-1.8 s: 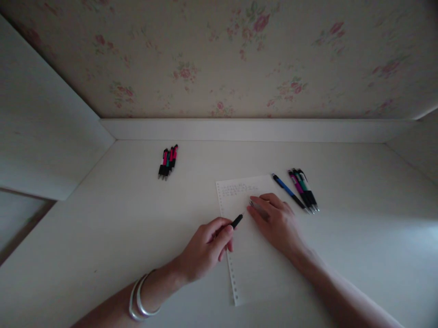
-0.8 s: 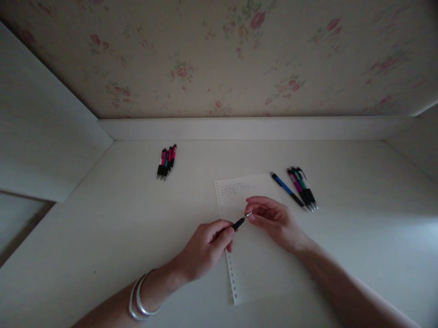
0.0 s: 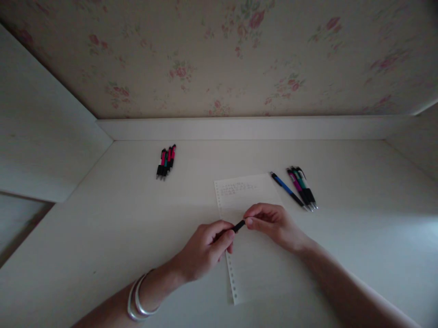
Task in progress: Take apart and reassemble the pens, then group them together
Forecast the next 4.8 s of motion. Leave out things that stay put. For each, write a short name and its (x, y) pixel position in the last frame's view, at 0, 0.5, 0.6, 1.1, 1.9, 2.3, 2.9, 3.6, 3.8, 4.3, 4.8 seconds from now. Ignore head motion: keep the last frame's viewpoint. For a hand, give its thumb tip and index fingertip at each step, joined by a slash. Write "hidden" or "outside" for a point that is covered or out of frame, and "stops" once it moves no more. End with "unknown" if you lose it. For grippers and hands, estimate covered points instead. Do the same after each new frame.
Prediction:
white pen with black grip: (227, 233) (227, 235) (228, 234) (227, 232) (227, 234) (227, 234) (229, 234) (238, 231) (239, 231) (261, 213) (260, 208)
left hand: (237, 233)/(237, 244) (237, 234)/(237, 248) (236, 234)/(236, 248) (236, 231)/(237, 243) (234, 232)/(232, 250) (234, 231)/(231, 248) (236, 234)/(240, 244) (242, 243)/(235, 253) (245, 243)/(239, 249) (243, 242)/(242, 225) (242, 251)/(248, 254)
right hand: (245, 221)/(245, 222) (243, 224)/(243, 227) (246, 223)/(238, 214) (248, 218)/(238, 211) (243, 221)/(248, 233) (245, 222)/(238, 219) (248, 224)/(237, 223) (251, 215)/(245, 218) (249, 216)/(245, 220) (264, 210)/(254, 212) (259, 205)/(255, 201)

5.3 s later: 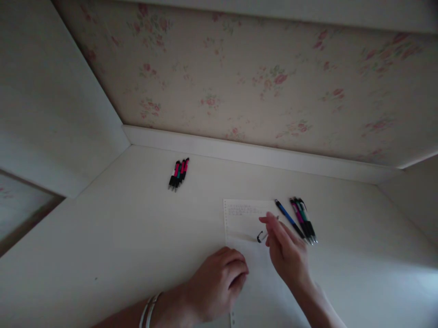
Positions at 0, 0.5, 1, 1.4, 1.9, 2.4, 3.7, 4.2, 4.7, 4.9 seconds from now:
white pen with black grip: (268, 230) (272, 214) (270, 211) (266, 211) (268, 211) (278, 211) (286, 233) (291, 223) (290, 219) (283, 221)
silver pen tip cone: hidden hidden (248, 214) (246, 214) (248, 214) (255, 205) (312, 227) hidden hidden hidden
left hand: (247, 277)/(252, 280) (247, 277)/(250, 281) (247, 278)/(251, 281) (246, 278)/(250, 282) (246, 278)/(250, 282) (247, 278)/(251, 282) (256, 299)/(261, 269) (248, 280)/(255, 284) (237, 250)/(240, 254) (202, 197)/(203, 197)
right hand: (268, 230)/(263, 214) (255, 202)/(257, 204) (254, 205)/(253, 210) (253, 205)/(253, 212) (254, 206)/(254, 212) (263, 199)/(261, 200) (299, 232)/(296, 227) (301, 242)/(295, 234) (302, 233)/(304, 230) (287, 240)/(286, 238)

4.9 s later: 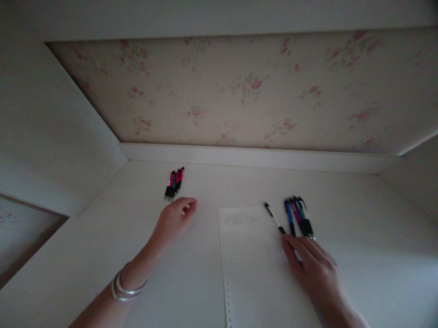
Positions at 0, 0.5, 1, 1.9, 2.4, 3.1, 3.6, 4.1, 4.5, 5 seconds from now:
white pen with black grip: (276, 222) (277, 219) (288, 217) (290, 220) stops
white pen with black grip: (169, 184) (171, 184) (170, 184) (224, 223) (247, 222) (234, 225) (235, 229) (235, 236) (232, 238) (225, 246)
silver pen tip cone: hidden hidden hidden hidden (245, 193) (241, 201) (257, 219) (258, 238) hidden hidden
black rubber grip sleeve: hidden hidden hidden hidden (246, 203) (238, 212) (246, 224) (248, 237) (244, 236) (235, 246)
left hand: (196, 205)/(198, 204) (173, 186)/(169, 189) (175, 187)/(166, 196) (217, 228)/(218, 231) (226, 232)/(226, 226) (232, 243)/(232, 230) (225, 234)/(229, 231) (224, 237)/(227, 233) (225, 241)/(225, 238) (230, 250)/(230, 248)
right hand: (285, 242)/(285, 240) (281, 231)/(281, 226) (292, 228)/(290, 221) (257, 236)/(250, 230) (247, 239)/(243, 221) (240, 255)/(230, 227) (253, 231)/(248, 233) (255, 226)/(258, 241) (253, 229)/(258, 247) (244, 237)/(252, 254)

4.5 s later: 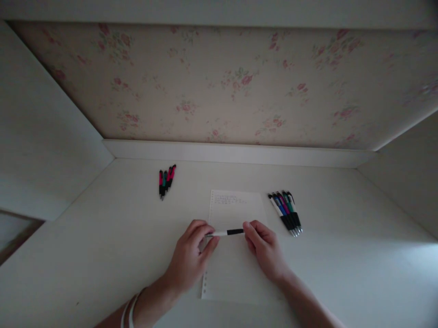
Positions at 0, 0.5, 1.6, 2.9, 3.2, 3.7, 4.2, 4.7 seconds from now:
white pen with black grip: (223, 233) (216, 242) (218, 248) (214, 249) (214, 249) (214, 249) (213, 248) (211, 240)
silver pen tip cone: hidden hidden hidden (233, 239) (232, 240) (230, 240) (237, 231) (240, 222)
black rubber grip sleeve: (235, 231) (226, 241) (226, 247) (224, 243) (224, 245) (223, 244) (222, 242) (219, 233)
left hand: (216, 237)/(216, 234) (221, 245)/(222, 244) (219, 246)/(219, 260) (220, 241)/(217, 260) (220, 242)/(217, 261) (220, 241)/(217, 259) (220, 240)/(215, 259) (217, 232)/(217, 248)
right hand: (243, 223)/(249, 241) (235, 232)/(243, 249) (233, 240)/(239, 258) (231, 241)/(227, 239) (232, 236)/(233, 250) (233, 241)/(226, 241) (240, 230)/(236, 226) (243, 221)/(240, 222)

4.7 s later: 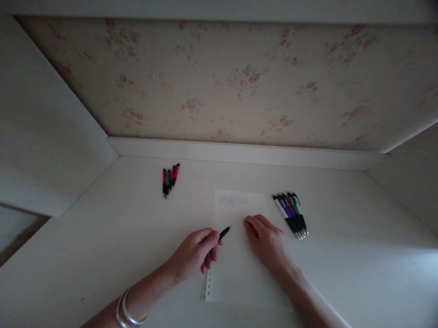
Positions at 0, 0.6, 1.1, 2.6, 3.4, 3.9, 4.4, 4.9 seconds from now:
white pen with black grip: (216, 241) (227, 239) (229, 243) (231, 250) (228, 256) stops
silver pen tip cone: (244, 222) (238, 223) (231, 224) stops
black rubber grip sleeve: (224, 233) (236, 224) (252, 217) (240, 225) stops
left hand: (221, 232)/(221, 248) (233, 226)/(232, 245) (235, 232)/(236, 247) (243, 245)/(240, 259) (236, 238)/(238, 263) stops
right hand: (247, 222)/(244, 223) (236, 227)/(231, 233) (259, 212)/(250, 215) (238, 230)/(241, 245) (237, 236)/(241, 239) (240, 234)/(236, 217) (239, 232)/(241, 215) (241, 232)/(242, 213)

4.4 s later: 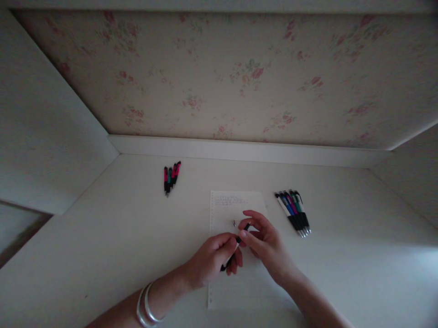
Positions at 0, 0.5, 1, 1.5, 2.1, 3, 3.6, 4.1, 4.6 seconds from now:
black pen front barrel: (244, 231) (243, 231) (244, 231) (245, 231) (248, 228) (262, 219) (255, 223) (248, 231) (248, 231)
left hand: (240, 237)/(241, 260) (240, 237)/(241, 258) (239, 237)/(240, 259) (239, 237)/(240, 261) (241, 239)/(243, 260) (242, 244)/(244, 252) (241, 243)/(242, 251) (239, 238)/(241, 245) (239, 239)/(239, 247)
right hand: (242, 231)/(244, 214) (244, 230)/(244, 211) (243, 233)/(242, 210) (242, 235)/(243, 214) (245, 228)/(242, 214) (260, 219)/(258, 208) (252, 221)/(257, 228) (262, 231)/(257, 229) (266, 229)/(256, 217)

